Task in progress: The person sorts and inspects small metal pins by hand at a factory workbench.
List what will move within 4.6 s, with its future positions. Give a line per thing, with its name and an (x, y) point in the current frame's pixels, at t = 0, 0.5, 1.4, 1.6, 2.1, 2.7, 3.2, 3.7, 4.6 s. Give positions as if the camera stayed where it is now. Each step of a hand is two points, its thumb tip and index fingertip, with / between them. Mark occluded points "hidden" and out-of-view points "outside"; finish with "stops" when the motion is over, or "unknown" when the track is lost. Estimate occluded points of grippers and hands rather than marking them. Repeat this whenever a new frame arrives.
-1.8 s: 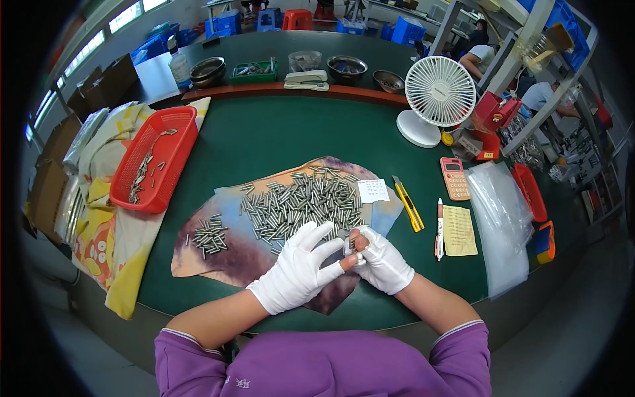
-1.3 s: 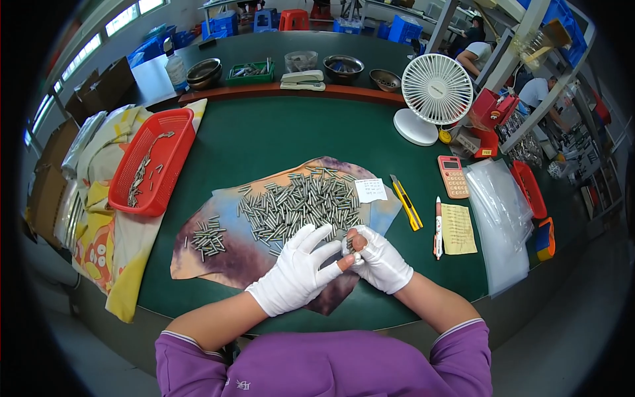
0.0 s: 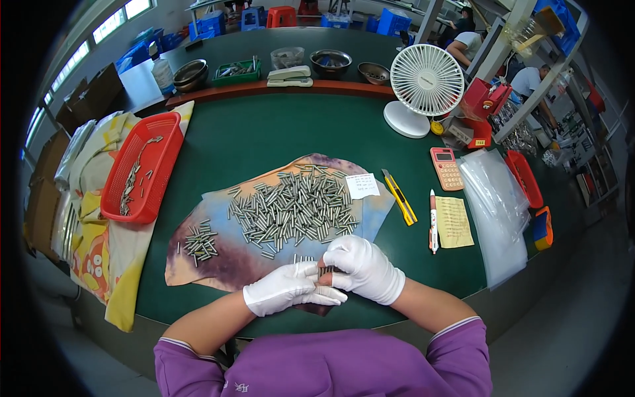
small bunch of metal pins: (326, 270) (321, 261) (323, 270) (322, 274) (319, 279) (302, 264) (313, 266) (316, 269) (326, 273)
left hand: (320, 287)/(340, 270) (316, 264)/(331, 255) (322, 270)/(338, 267) (319, 273)/(335, 268) (318, 276)/(334, 267) (309, 267)/(325, 263) (316, 273)/(328, 265) (320, 274)/(332, 265) (324, 272)/(338, 278)
right hand: (321, 281)/(323, 263) (324, 276)/(320, 251) (321, 278)/(320, 262) (320, 281)/(313, 264) (317, 282)/(306, 264) (316, 274)/(313, 258) (320, 275)/(322, 255) (321, 277)/(318, 260) (328, 279)/(314, 263)

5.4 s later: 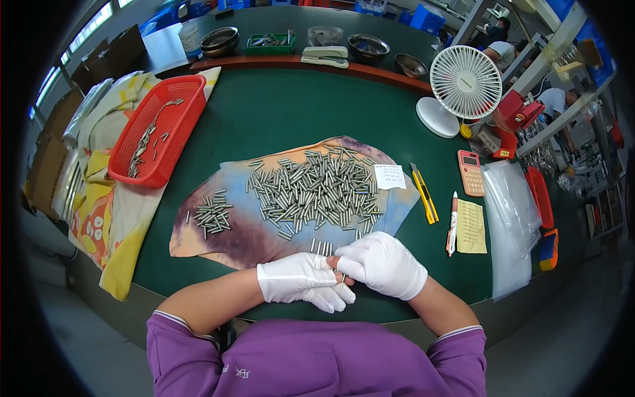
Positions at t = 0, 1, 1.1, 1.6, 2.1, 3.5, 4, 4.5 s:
small bunch of metal pins: (340, 276) (335, 263) (334, 261) (338, 259) (345, 255) (326, 247) (133, 136) (244, 150)
left hand: (339, 274)/(349, 281) (332, 267)/(350, 267) (327, 267)/(347, 267) (321, 264)/(346, 276) (337, 255)/(355, 263) (328, 227)/(336, 244) (127, 122)/(137, 118) (242, 152)/(244, 144)
right hand: (346, 270)/(333, 258) (354, 276)/(331, 252) (353, 274)/(330, 249) (345, 261)/(332, 247) (344, 255)/(338, 246) (351, 262)/(349, 238) (345, 249)/(343, 231) (345, 243)/(339, 238)

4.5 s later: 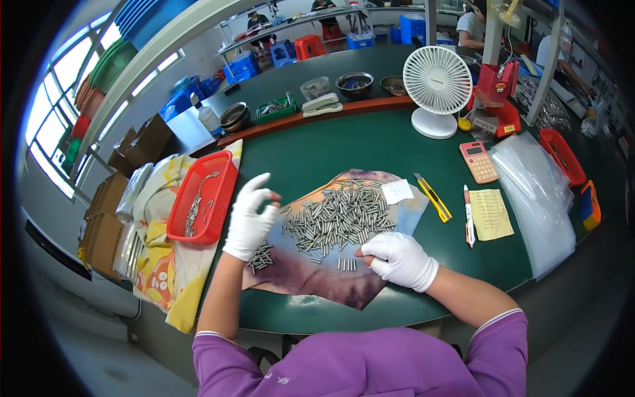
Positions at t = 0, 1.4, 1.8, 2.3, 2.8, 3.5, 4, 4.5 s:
small bunch of metal pins: (272, 202) (259, 256) hidden hidden hidden hidden hidden hidden
left hand: (271, 204)/(270, 198) (264, 262)/(257, 256) (333, 270)/(330, 261) (341, 262)/(341, 248) (338, 255)/(336, 250) (349, 273)/(343, 266) (346, 273)/(347, 259) (358, 275)/(354, 264)
right hand: (367, 259)/(362, 255) (369, 258)/(363, 255) (365, 264)/(361, 257) (373, 250)/(374, 240) (377, 252)/(381, 245) (381, 254)/(377, 244) (376, 257)/(376, 251) (362, 267)/(362, 262)

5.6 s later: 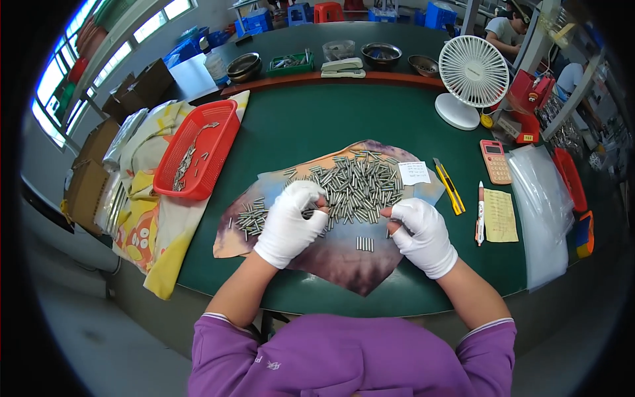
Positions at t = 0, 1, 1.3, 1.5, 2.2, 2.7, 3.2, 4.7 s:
row of metal pins: (365, 243) (365, 243) (365, 243) (365, 243) (365, 243) (365, 244) (364, 245) (346, 244)
left hand: (319, 212)/(316, 205) (309, 234)/(308, 229) (306, 240)/(305, 236) (307, 240)/(305, 236) (340, 244)/(334, 236) (342, 253)/(337, 242) (341, 255)/(340, 235) (328, 237)/(328, 232)
right hand: (389, 227)/(385, 214) (389, 241)/(388, 238) (386, 249)/(389, 244) (386, 247)/(391, 243) (381, 246)/(377, 244) (383, 242)/(388, 237) (390, 245)/(392, 236) (368, 269)/(356, 246)

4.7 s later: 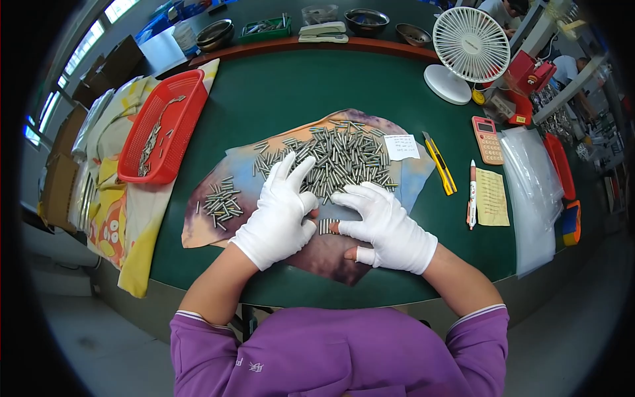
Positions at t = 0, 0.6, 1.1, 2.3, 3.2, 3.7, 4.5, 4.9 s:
row of metal pins: (326, 226) (343, 227) (354, 228) (336, 228) (345, 227) (337, 230) stops
left hand: (307, 219)/(307, 214) (322, 229)/(321, 221) (334, 237)/(333, 224) (310, 224)/(311, 216) (342, 232)/(339, 219) (340, 238)/(340, 230) (346, 242)/(348, 219) (344, 241)/(348, 219)
right hand: (352, 254)/(338, 230) (368, 246)/(357, 227) (381, 230)/(383, 220) (371, 231)/(373, 220) (360, 240)/(364, 221) (355, 241)/(367, 229) (351, 248)/(362, 235) (350, 244)/(357, 231)

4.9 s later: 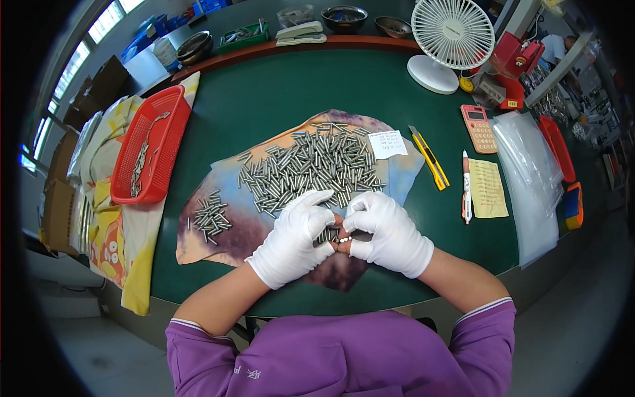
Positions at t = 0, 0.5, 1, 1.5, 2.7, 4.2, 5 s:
few metal pins held together: (345, 239) (341, 232) (344, 228) (228, 204) hidden hidden hidden
left hand: (336, 246)/(336, 223) (338, 239)/(333, 222) (344, 234)/(337, 231) (234, 210)/(227, 210) (326, 244)/(324, 225) stops
right hand: (341, 248)/(347, 234) (343, 240)/(344, 225) (346, 236)/(336, 224) (354, 232)/(337, 200) (352, 244)/(351, 228) (345, 243)/(349, 225) (349, 239)/(352, 229)

